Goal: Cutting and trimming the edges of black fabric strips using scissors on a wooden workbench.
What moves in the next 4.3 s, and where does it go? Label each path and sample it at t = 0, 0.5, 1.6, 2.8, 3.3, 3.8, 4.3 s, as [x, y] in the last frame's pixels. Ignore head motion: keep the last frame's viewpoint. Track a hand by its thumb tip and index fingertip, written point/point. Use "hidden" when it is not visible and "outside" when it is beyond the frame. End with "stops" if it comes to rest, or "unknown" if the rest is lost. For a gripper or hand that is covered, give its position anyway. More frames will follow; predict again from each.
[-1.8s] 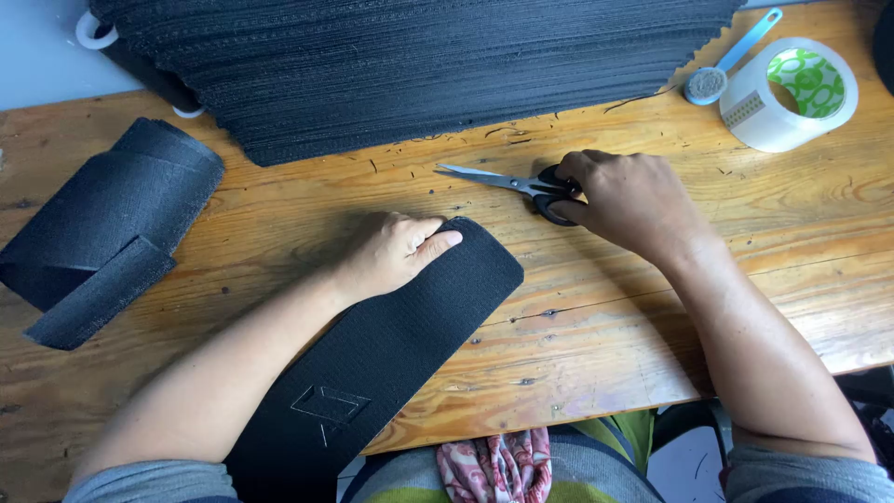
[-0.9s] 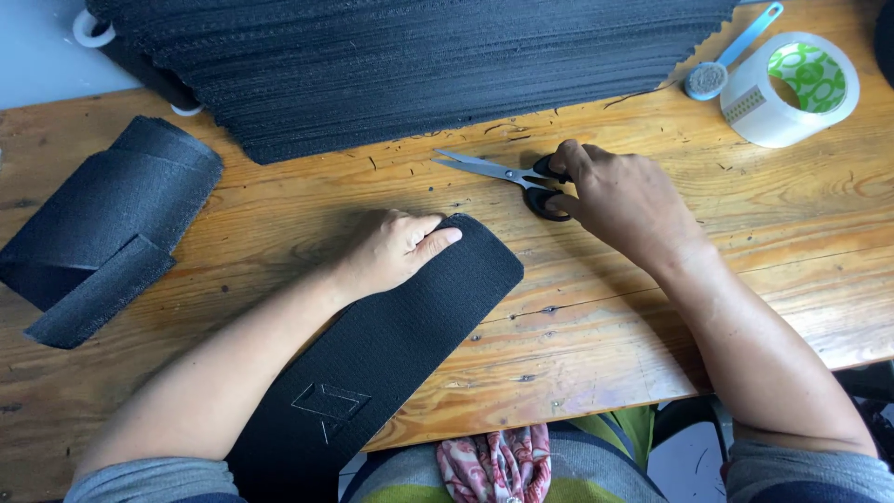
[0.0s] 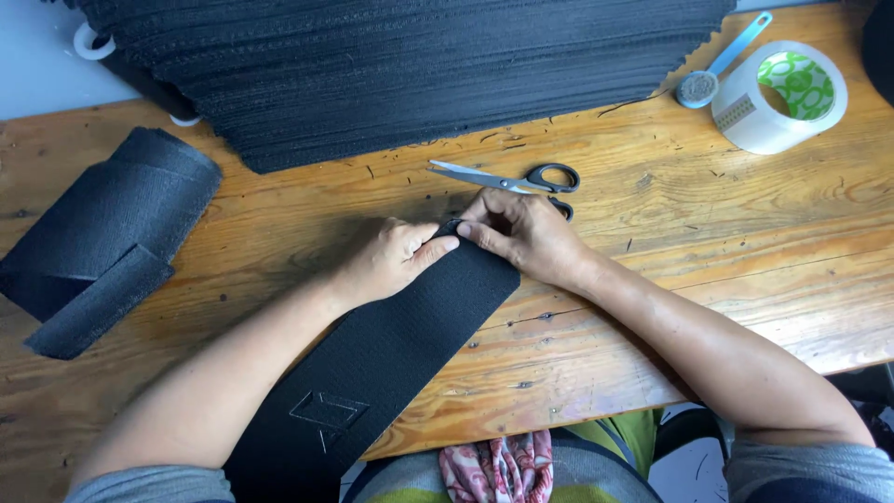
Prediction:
right hand: [461, 232]/[465, 231] [463, 227]/[463, 228] [458, 395]/[428, 385] [471, 230]/[472, 224] [473, 229]/[479, 234] [465, 228]/[465, 236] [462, 223]/[467, 229]

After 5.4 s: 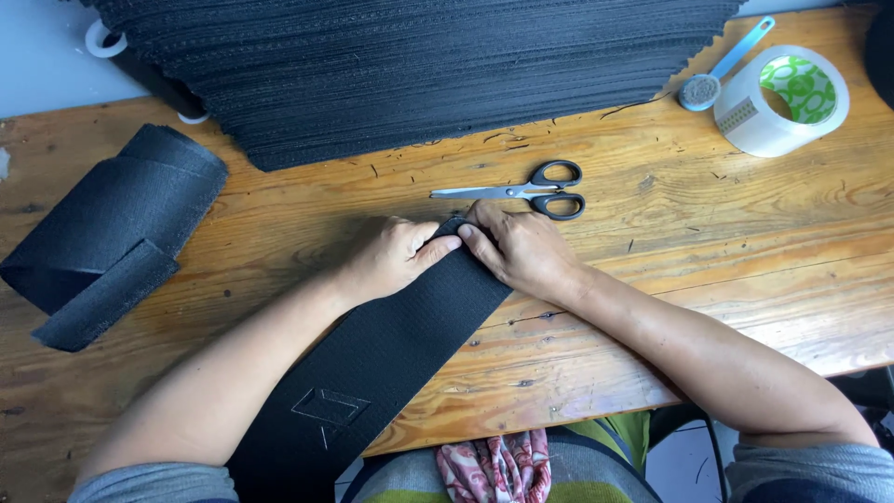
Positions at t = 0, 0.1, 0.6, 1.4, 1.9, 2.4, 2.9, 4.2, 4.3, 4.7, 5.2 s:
black-handled scissors: [515, 191] [515, 191] [515, 191] [515, 191] [515, 191] [518, 192] [526, 188] [542, 163] [539, 164] [509, 165] [517, 157]
right hand: [469, 228]/[475, 233] [469, 229]/[477, 232] [470, 227]/[478, 231] [468, 225]/[476, 227] [469, 230]/[477, 229] [549, 204]/[558, 176] [568, 206]/[577, 185] [578, 188]/[593, 162] [578, 187]/[594, 163] [545, 191]/[555, 164] [552, 182]/[563, 157]

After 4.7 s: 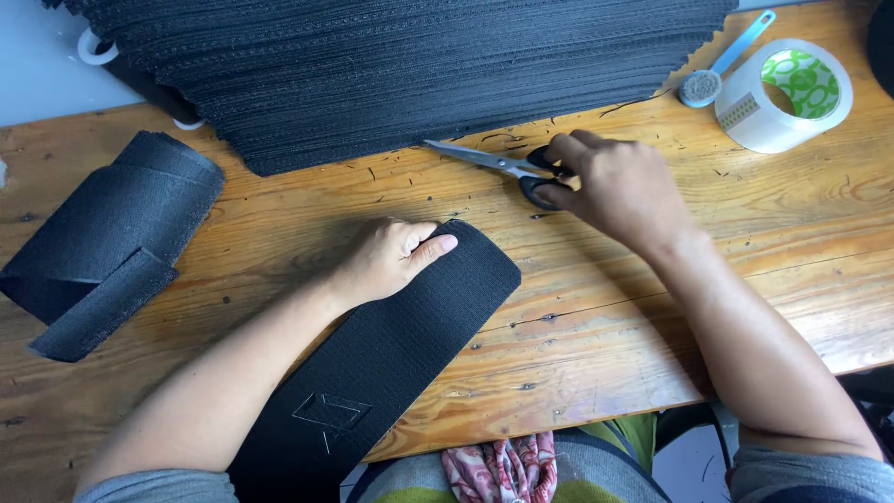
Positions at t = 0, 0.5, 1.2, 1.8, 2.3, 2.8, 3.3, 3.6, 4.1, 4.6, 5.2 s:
black-handled scissors: [508, 166] [518, 158] [513, 158] [514, 165] [514, 159] [514, 158] [519, 158] [550, 148] [545, 148] [526, 160] [513, 148]
right hand: [545, 191]/[555, 164] [553, 182]/[563, 156] [549, 182]/[558, 156] [549, 183]/[557, 158] [554, 180]/[562, 156] [550, 179]/[558, 152] [560, 178]/[567, 153] [588, 163]/[598, 137] [576, 162]/[587, 136] [566, 178]/[574, 153] [550, 164]/[557, 136]

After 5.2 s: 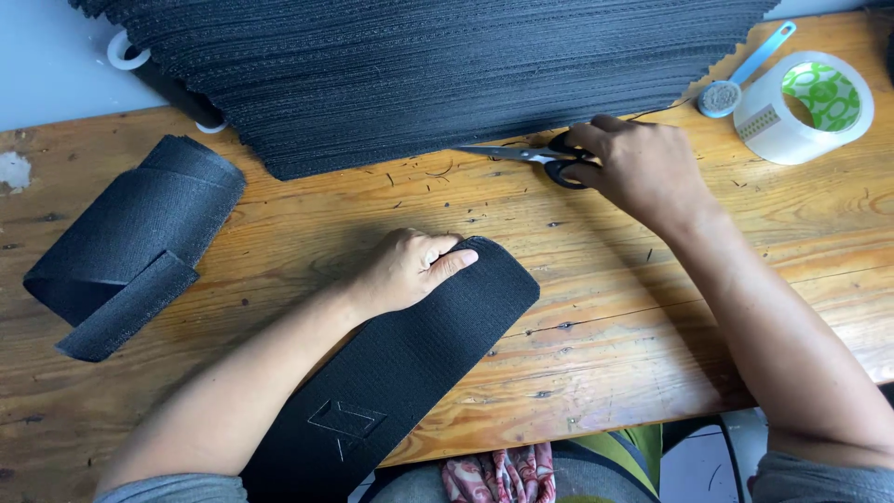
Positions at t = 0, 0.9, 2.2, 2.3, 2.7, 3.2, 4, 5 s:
black-handled scissors: [531, 155] [591, 153] [577, 188] stops
right hand: [568, 171]/[576, 144] [634, 167]/[640, 141] [489, 247]/[494, 255] [481, 246]/[480, 249] [471, 240]/[474, 240] [474, 229]/[480, 236] [483, 248]/[484, 240] [488, 247]/[494, 250]

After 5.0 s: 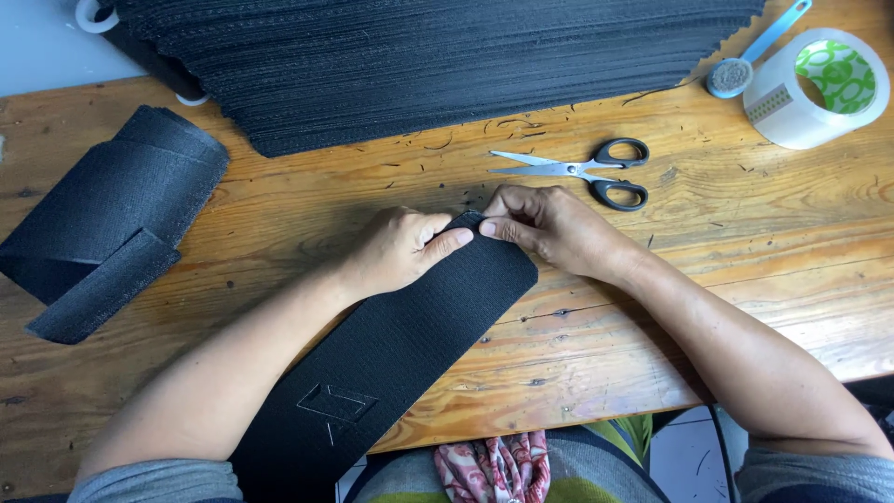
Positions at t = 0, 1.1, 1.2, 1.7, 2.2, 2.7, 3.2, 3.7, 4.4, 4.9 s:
black-handled scissors: [578, 169] [574, 169] [574, 170] [559, 170] [542, 172] [536, 164] [537, 187] [560, 149] [543, 192] [540, 213]
right hand: [483, 229]/[490, 233] [625, 187]/[625, 147] [615, 190]/[632, 148] [602, 189]/[609, 161] [582, 196]/[593, 164] [573, 196]/[588, 165] [567, 224]/[577, 186] [592, 187]/[606, 153] [585, 233]/[585, 197] [580, 256]/[571, 220]

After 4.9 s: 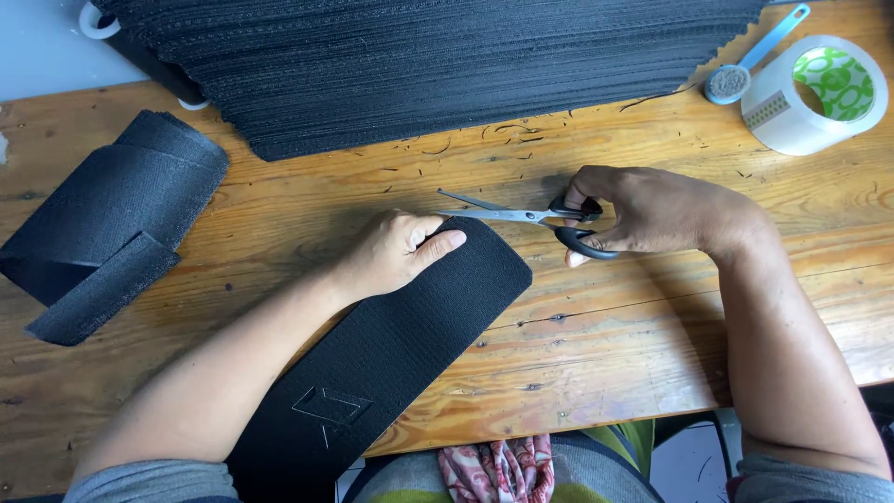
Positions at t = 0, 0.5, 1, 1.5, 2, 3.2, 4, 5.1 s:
black-handled scissors: [536, 217] [534, 222] [550, 197] [555, 198] [556, 201] [566, 195] [587, 160] [601, 171]
right hand: [575, 260]/[567, 224] [577, 257]/[570, 228] [591, 237]/[587, 207] [597, 237]/[595, 216] [598, 243]/[595, 217] [602, 193]/[621, 155] [617, 199]/[642, 129] [471, 234]/[476, 231]

